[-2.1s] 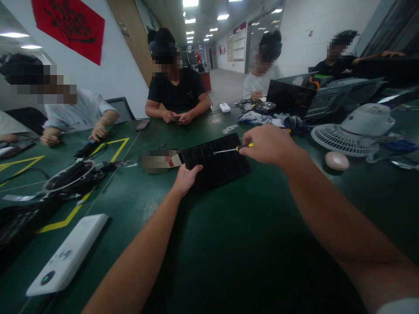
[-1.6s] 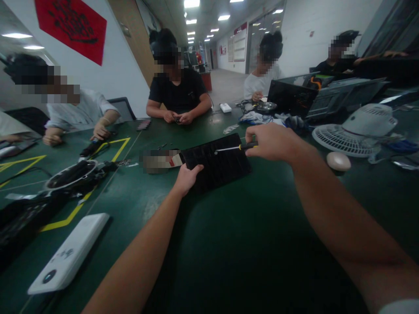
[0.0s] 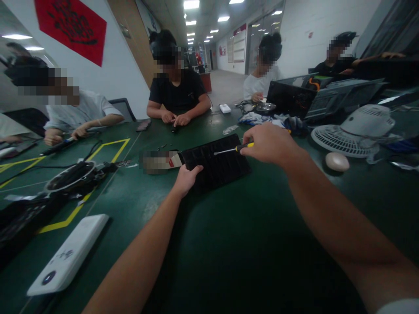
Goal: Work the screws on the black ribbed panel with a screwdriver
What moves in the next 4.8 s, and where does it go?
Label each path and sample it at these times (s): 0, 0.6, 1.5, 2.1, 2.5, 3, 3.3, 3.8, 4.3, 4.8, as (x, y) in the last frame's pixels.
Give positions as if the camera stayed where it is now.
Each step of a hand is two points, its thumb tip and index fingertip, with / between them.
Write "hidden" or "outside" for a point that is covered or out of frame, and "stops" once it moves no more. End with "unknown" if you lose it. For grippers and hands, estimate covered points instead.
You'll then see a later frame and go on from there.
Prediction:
yellow and black screwdriver: (237, 149) (239, 149) (236, 127) (246, 141) (245, 142) (247, 129) (241, 147) (237, 147) (232, 150) (238, 152)
right hand: (242, 149)/(243, 146) (246, 151)/(247, 143) (237, 130)/(237, 134) (243, 147)/(243, 147) (243, 150)/(246, 148) (248, 139)/(251, 132) (249, 150)/(244, 143) (246, 152)/(240, 145) (243, 152)/(235, 147) (249, 151)/(242, 147)

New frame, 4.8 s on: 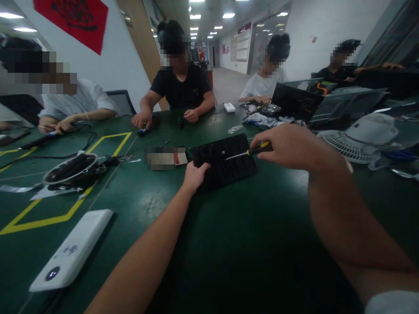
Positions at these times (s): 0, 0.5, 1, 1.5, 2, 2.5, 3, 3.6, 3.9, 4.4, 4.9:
yellow and black screwdriver: (249, 153) (245, 145) (246, 144) (244, 146) (245, 148) (249, 145) (245, 147) (244, 147) (244, 147) (245, 147) (241, 149)
right hand: (261, 153)/(253, 149) (259, 145)/(249, 141) (259, 145)/(249, 140) (256, 147)/(246, 143) (252, 145)/(251, 145) (255, 141)/(254, 144) (251, 143)/(251, 145) (252, 150)/(251, 145) (256, 150)/(250, 146) (251, 146)/(250, 145) (252, 150)/(246, 145)

